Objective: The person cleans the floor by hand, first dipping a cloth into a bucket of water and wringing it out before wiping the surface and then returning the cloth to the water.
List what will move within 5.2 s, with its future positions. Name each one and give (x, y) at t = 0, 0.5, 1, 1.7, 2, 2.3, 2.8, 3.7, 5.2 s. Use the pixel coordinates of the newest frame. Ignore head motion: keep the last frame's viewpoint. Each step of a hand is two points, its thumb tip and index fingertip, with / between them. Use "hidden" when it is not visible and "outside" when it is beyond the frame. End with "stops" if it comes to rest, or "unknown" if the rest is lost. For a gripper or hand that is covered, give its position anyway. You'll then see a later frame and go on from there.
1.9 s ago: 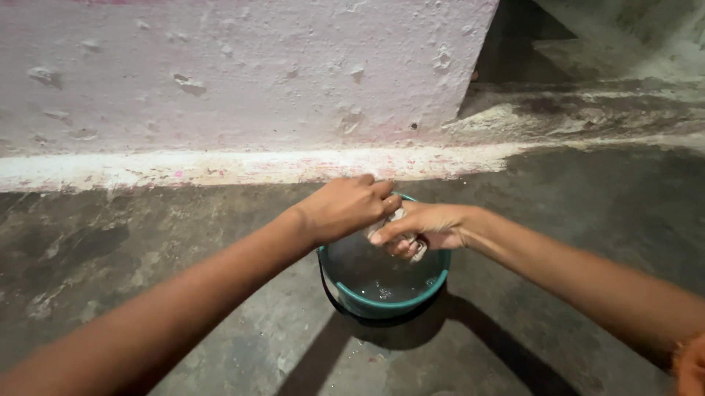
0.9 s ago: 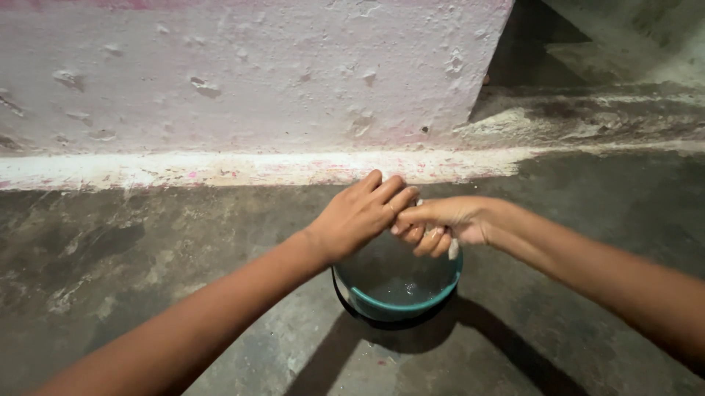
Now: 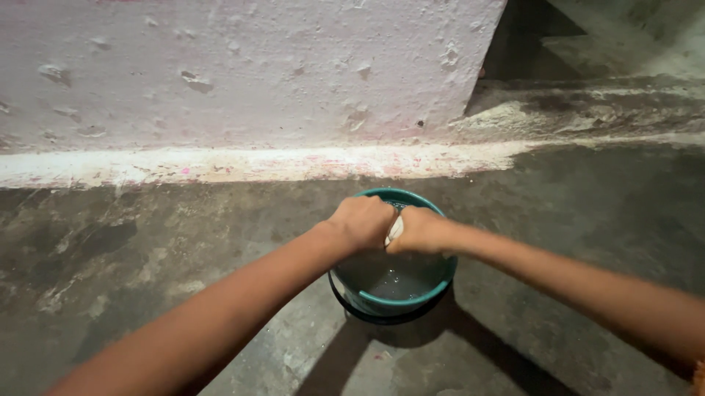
teal plastic bucket: (392, 262) (392, 262) (392, 262) (392, 262) (392, 262) (392, 262) (392, 262) (398, 265) (53, 319)
beige cleaning cloth: (394, 229) (414, 224) (394, 219) (389, 234) (388, 231) (396, 230) (401, 220) (445, 191) (114, 213)
left hand: (381, 244)/(379, 232) (391, 220)/(395, 202) (375, 224)/(373, 219) (383, 244)/(375, 245) (389, 240)/(378, 241) (399, 251)/(397, 257) (414, 246)/(407, 239) (337, 251)/(329, 248) outside
right hand: (388, 250)/(400, 240) (398, 242)/(406, 234) (386, 237)/(392, 216) (402, 234)/(393, 218) (397, 224)/(390, 211) (406, 227)/(401, 213) (414, 225)/(391, 197) (433, 205)/(429, 218) (97, 235)/(129, 246)

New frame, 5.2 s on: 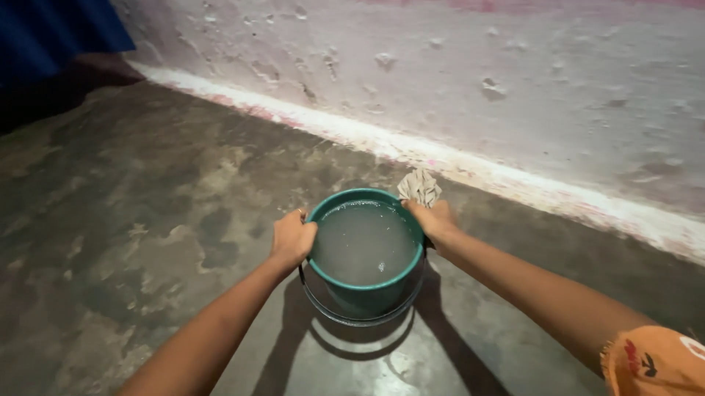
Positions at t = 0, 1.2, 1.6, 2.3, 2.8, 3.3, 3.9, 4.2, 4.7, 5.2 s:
teal plastic bucket: (363, 251) (327, 236) (327, 236) (327, 236) hidden hidden hidden hidden hidden hidden
beige cleaning cloth: (420, 190) (539, 204) outside outside outside outside outside (688, 300) (604, 262) (607, 266)
left hand: (310, 225)/(310, 221) (530, 190)/(501, 190) (683, 223)/(654, 215) outside outside outside (631, 266)/(655, 229) (582, 260)/(610, 243) (549, 248)/(576, 226) (530, 248)/(551, 232)
right hand: (407, 203)/(415, 219) (534, 199)/(544, 191) outside outside outside outside outside outside (564, 234)/(589, 221) (590, 268)/(589, 242)

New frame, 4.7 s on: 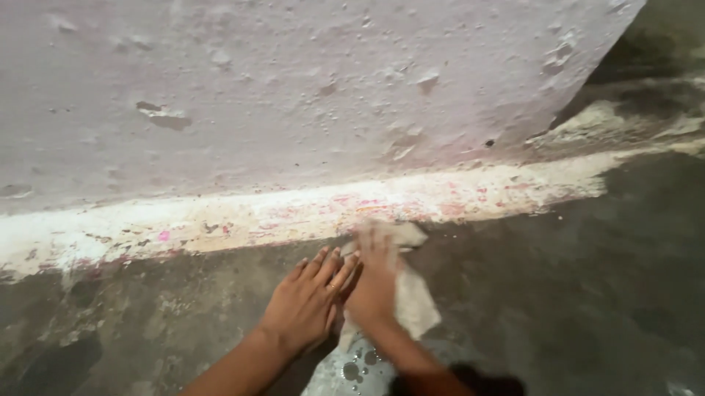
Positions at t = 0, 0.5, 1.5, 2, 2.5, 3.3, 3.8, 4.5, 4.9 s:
beige cleaning cloth: (394, 280) (399, 292) (310, 339) (556, 330) (337, 327) (534, 324) (325, 307) (556, 310) (392, 261)
left hand: (333, 302)/(349, 255) (311, 318)/(327, 276) (276, 335)/(292, 281) (288, 304)/(308, 267) (268, 322)/(289, 284) (290, 315)/(317, 277) (265, 312)/(283, 274) (330, 296)/(351, 259) (338, 317)/(334, 268)
right hand: (344, 261)/(363, 229) (385, 298)/(372, 262) (289, 357)/(275, 318) (537, 332)/(542, 289) (294, 363)/(307, 311) (492, 316)/(512, 281) (294, 334)/(294, 288) (520, 302)/(541, 269) (363, 270)/(369, 234)

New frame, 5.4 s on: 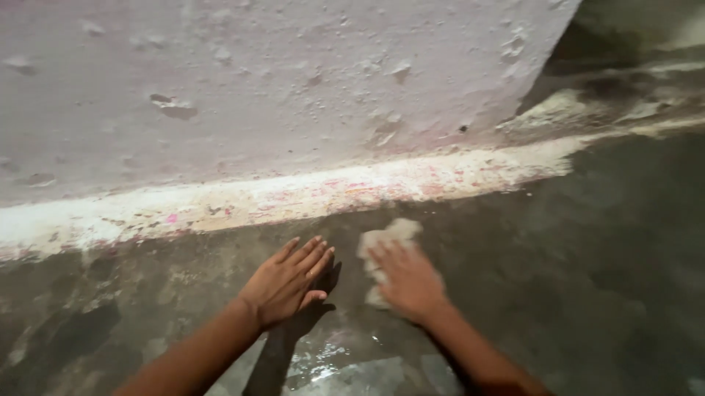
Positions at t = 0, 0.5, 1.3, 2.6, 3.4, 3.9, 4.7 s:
beige cleaning cloth: (394, 260) (499, 261) (402, 281) (408, 291) (388, 258) (438, 269) (420, 261)
left hand: (326, 297)/(329, 249) (350, 287)/(353, 241) (308, 280)/(332, 246) (313, 282)/(340, 246) (324, 261)/(344, 227) (322, 275)/(343, 240) (357, 284)/(374, 245)
right hand: (379, 285)/(373, 246) (468, 262)/(485, 231) (390, 311)/(382, 272) (391, 320)/(383, 279) (359, 269)/(370, 234) (418, 293)/(419, 253) (392, 273)/(399, 240)

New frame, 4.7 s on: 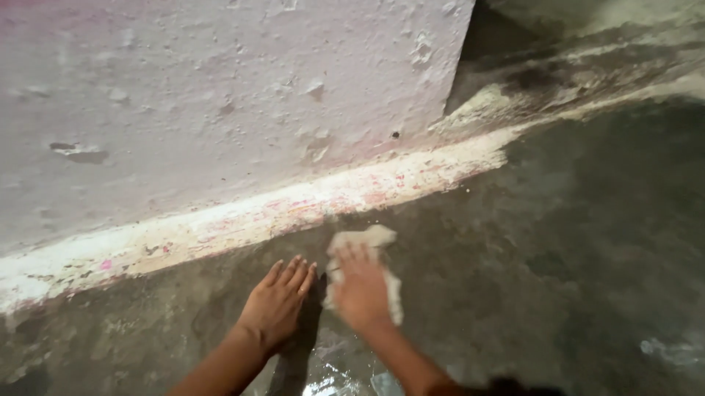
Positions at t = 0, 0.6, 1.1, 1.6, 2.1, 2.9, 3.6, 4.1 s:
beige cleaning cloth: (363, 271) (472, 265) (467, 219) (353, 268) (502, 196) (326, 302) (514, 251) (295, 305)
left hand: (297, 303)/(312, 261) (321, 290)/(336, 253) (308, 285)/(324, 245) (315, 281)/(327, 245) (330, 263)/(343, 228) (290, 298)/(305, 257) (296, 285)/(315, 248) (261, 311)/(275, 267)
right hand: (336, 286)/(341, 252) (454, 275)/(457, 245) (439, 218)/(454, 192) (334, 291)/(330, 260) (483, 201)/(491, 178) (308, 330)/(309, 305) (487, 246)/(505, 220) (263, 339)/(270, 292)

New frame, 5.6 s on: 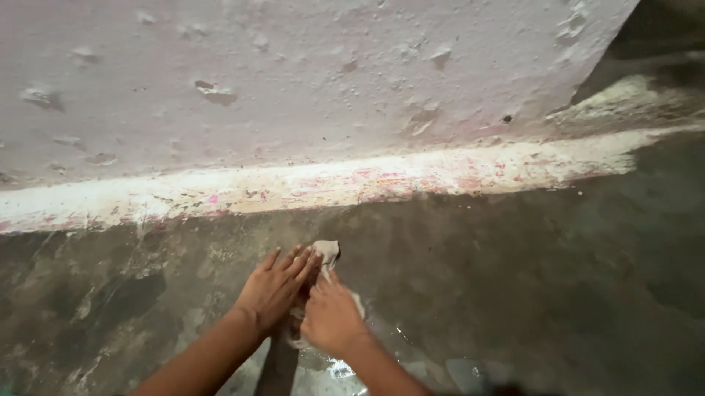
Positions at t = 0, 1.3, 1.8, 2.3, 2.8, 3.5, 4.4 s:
beige cleaning cloth: (325, 290) (328, 297) (501, 270) (453, 233) (316, 258) (530, 272) (382, 275)
left hand: (295, 295)/(317, 253) (284, 293)/(304, 252) (284, 284)/(302, 245) (274, 271)/(293, 238) (271, 273)/(285, 239) (281, 269)/(302, 232) (286, 279)/(307, 244)
right hand: (301, 315)/(302, 282) (297, 322)/(305, 290) (479, 282)/(488, 251) (424, 235)/(440, 207) (299, 279)/(292, 245) (495, 267)/(516, 239) (368, 299)/(364, 261)

